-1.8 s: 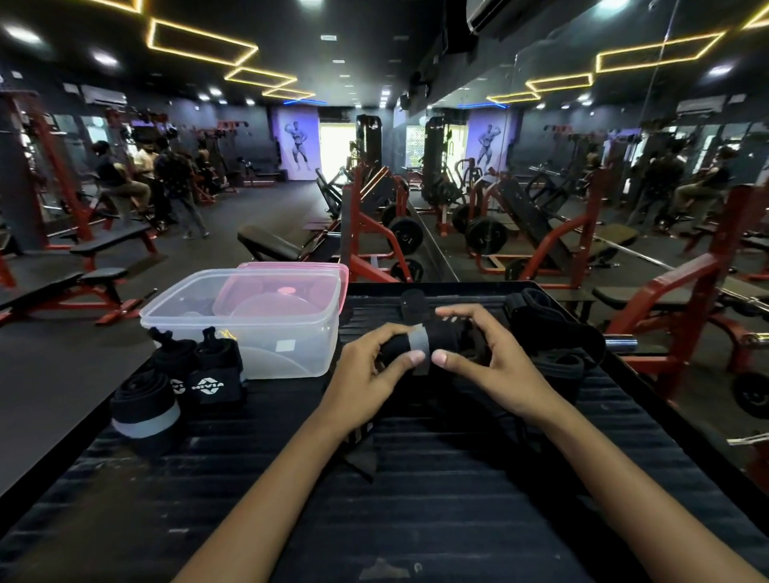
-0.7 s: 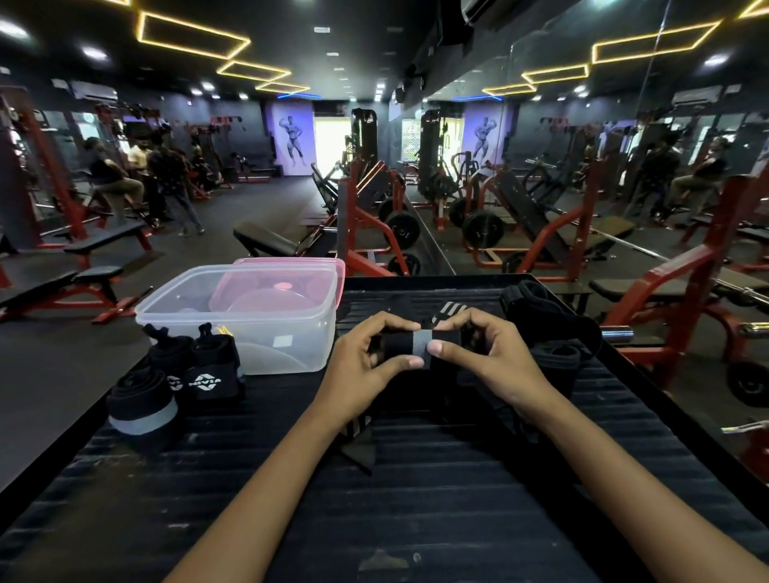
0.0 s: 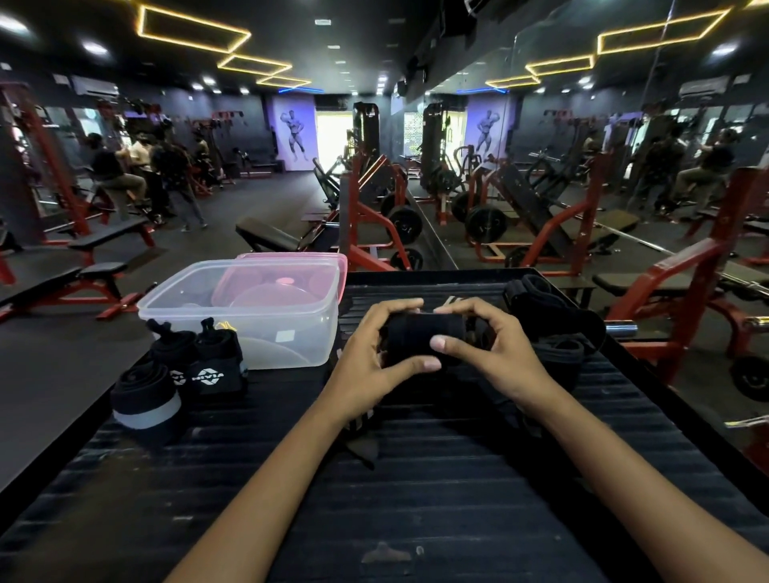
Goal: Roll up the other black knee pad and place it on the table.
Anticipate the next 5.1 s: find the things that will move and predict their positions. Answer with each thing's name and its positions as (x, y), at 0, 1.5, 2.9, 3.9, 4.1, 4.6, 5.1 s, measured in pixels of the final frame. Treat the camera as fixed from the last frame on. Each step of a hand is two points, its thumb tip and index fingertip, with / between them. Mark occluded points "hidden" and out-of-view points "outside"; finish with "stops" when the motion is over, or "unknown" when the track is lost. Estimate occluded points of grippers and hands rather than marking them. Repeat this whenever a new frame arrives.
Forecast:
black knee pad with grey stripe: (423, 335) (419, 341) (413, 326) (416, 336) (415, 344) (412, 343) (420, 359)
left hand: (433, 354)/(422, 311) (426, 343)/(411, 302) (417, 331)/(404, 322) (400, 315)/(431, 351) (422, 316)/(427, 335) (426, 325)/(427, 325) (418, 351)/(418, 361)
right hand: (433, 343)/(435, 321) (442, 335)/(437, 321) (424, 354)/(432, 300) (432, 331)/(429, 305) (439, 326)/(429, 325) (420, 353)/(416, 326) (412, 375)/(411, 321)

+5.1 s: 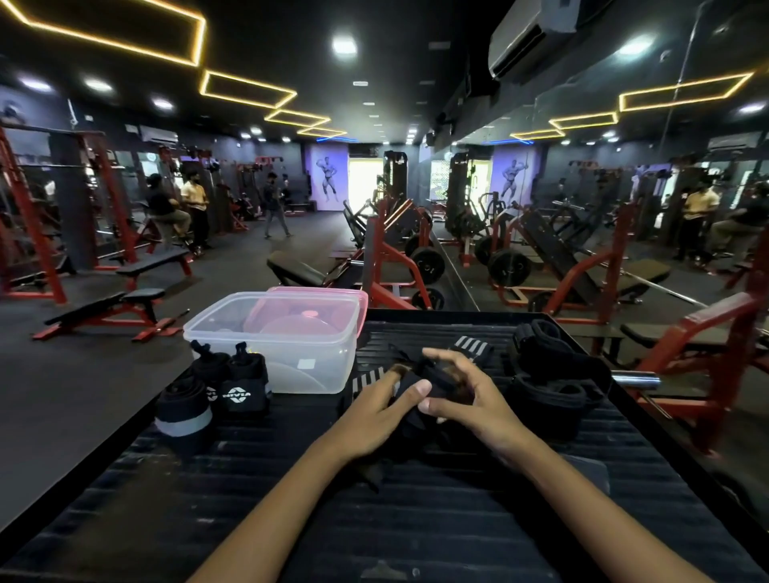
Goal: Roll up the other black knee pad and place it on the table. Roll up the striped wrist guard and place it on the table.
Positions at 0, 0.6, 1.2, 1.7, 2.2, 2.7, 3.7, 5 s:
black knee pad with grey stripe: (427, 391) (276, 406) (236, 404) (236, 402) (238, 410) stops
black and grey striped wrist guard: (368, 389) (368, 389) (368, 389) (368, 389) (368, 389) (373, 402) (429, 400) (439, 374)
left hand: (426, 383)/(426, 393) (202, 406)/(192, 386) (185, 428)/(168, 394) (188, 430)/(167, 390) (188, 417)/(174, 375) (374, 400)/(357, 380) (419, 427)/(422, 399) (400, 356)/(411, 357)
right hand: (419, 405)/(421, 355) (267, 424)/(281, 376) (217, 425)/(239, 376) (216, 433)/(243, 366) (268, 423)/(285, 369) (392, 412)/(401, 390) (453, 333)/(479, 306) (450, 343)/(456, 316)

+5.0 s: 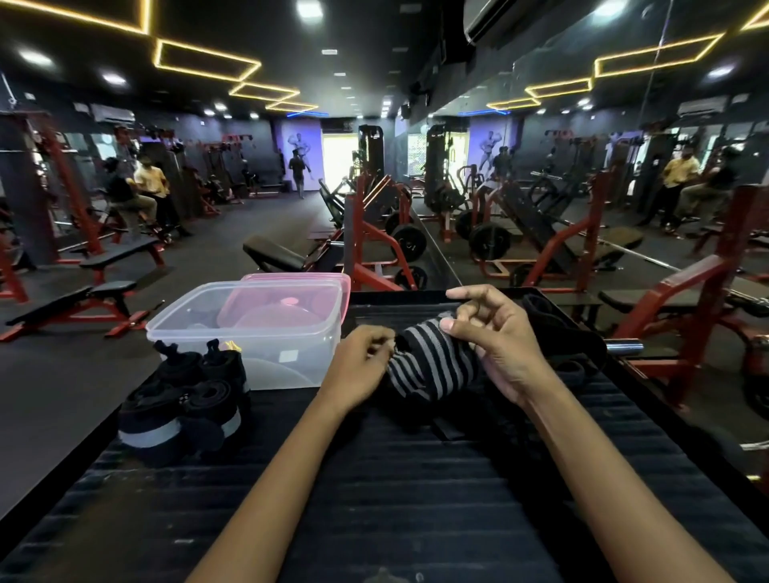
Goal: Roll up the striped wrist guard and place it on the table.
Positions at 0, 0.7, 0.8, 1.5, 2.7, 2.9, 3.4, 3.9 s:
black and grey striped wrist guard: (433, 361) (422, 385) (424, 387) (425, 383) (426, 378) (429, 377) (418, 376) (416, 369)
left hand: (388, 343)/(400, 343) (400, 352)/(406, 328) (406, 360)/(408, 334) (411, 352)/(404, 333) (411, 363)/(414, 340) (412, 363)/(417, 337) (398, 353)/(406, 333) (409, 358)/(411, 339)
right hand: (442, 327)/(448, 297) (416, 348)/(414, 331) (423, 346)/(419, 335) (419, 356)/(416, 338) (426, 342)/(433, 347) (432, 326)/(429, 350) (422, 365)/(413, 334) (422, 354)/(418, 338)

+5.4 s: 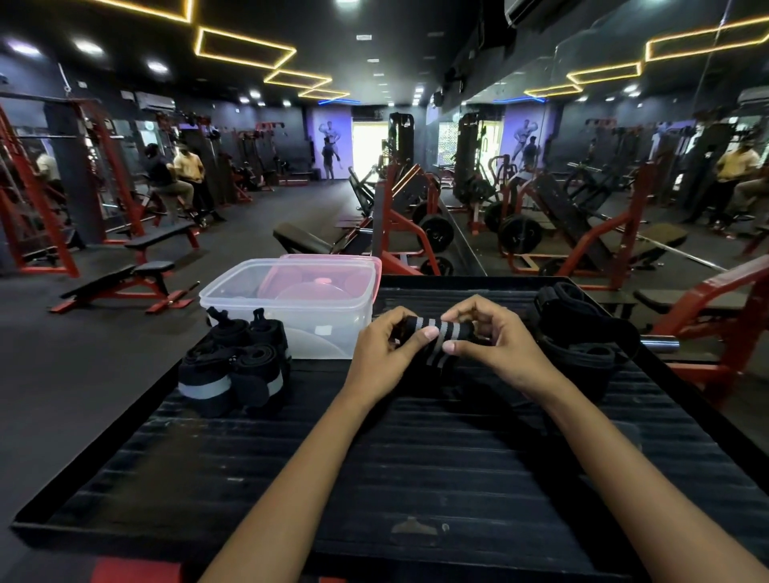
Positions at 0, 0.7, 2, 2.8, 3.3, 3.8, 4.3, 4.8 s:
left hand: (434, 329)/(423, 335) (434, 334)/(432, 323) (443, 334)/(436, 316) (442, 336)/(427, 316) (443, 338)/(433, 311) (434, 325)/(427, 319) (439, 328)/(427, 321) (424, 317)/(428, 328)
right hand: (442, 348)/(443, 323) (439, 338)/(443, 327) (448, 336)/(444, 314) (439, 343)/(439, 312) (438, 357)/(438, 323) (432, 364)/(434, 315) (435, 356)/(440, 312) (437, 361)/(440, 302)

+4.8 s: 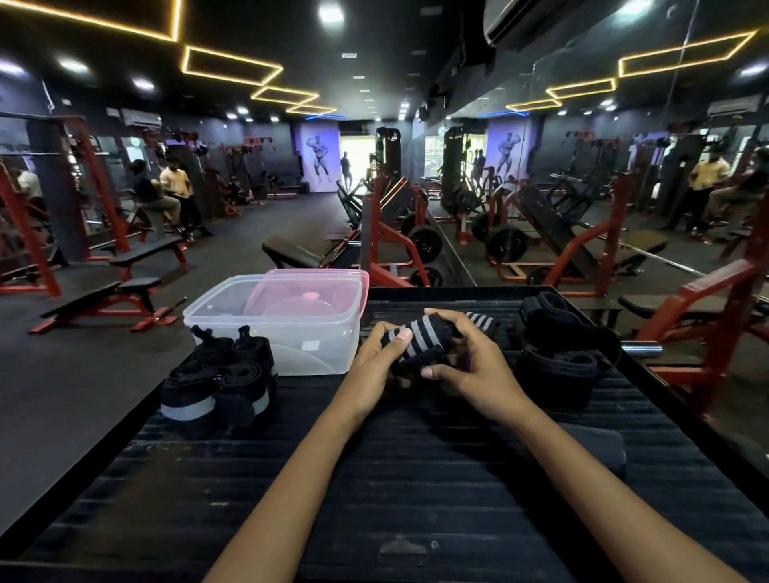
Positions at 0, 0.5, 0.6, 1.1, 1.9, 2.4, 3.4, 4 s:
black and grey striped wrist guard: (419, 341) (418, 345) (417, 341) (413, 343) (412, 344) (423, 355) (282, 392) (136, 442)
left hand: (409, 331)/(413, 342) (402, 324)/(417, 327) (423, 341)/(419, 323) (398, 322)/(405, 331) (394, 324)/(433, 355) (431, 336)/(430, 350) (303, 420)/(278, 375) (142, 477)/(125, 427)
right hand: (424, 375)/(424, 315) (418, 367)/(422, 334) (416, 364)/(423, 336) (430, 349)/(423, 349) (417, 363)/(412, 333) (416, 365)/(446, 366) (285, 409)/(289, 363) (138, 458)/(140, 413)

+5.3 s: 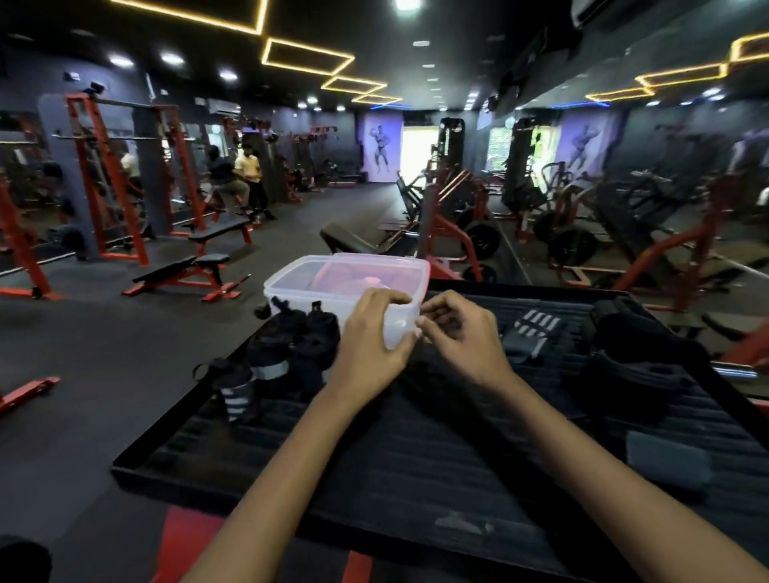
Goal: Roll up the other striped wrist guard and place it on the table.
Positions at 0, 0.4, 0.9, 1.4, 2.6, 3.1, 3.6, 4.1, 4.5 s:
black and grey striped wrist guard: (530, 333) (529, 330) (494, 323) (495, 344) (495, 328) (490, 347) (477, 335) (467, 359) (460, 364)
left hand: (424, 332)/(415, 306) (482, 357)/(479, 339) (493, 338)/(474, 318) (487, 318)/(490, 322) (480, 328)/(481, 307) (480, 322)/(496, 325) (460, 310)/(470, 317) (460, 355)/(481, 347) (455, 328)/(462, 314)
right hand: (428, 322)/(432, 315) (506, 348)/(521, 332) (510, 306)/(514, 293) (528, 297)/(519, 289) (496, 346)/(491, 309) (485, 352)/(467, 297) (497, 338)/(519, 328) (473, 363)/(485, 346) (471, 357)/(478, 375)

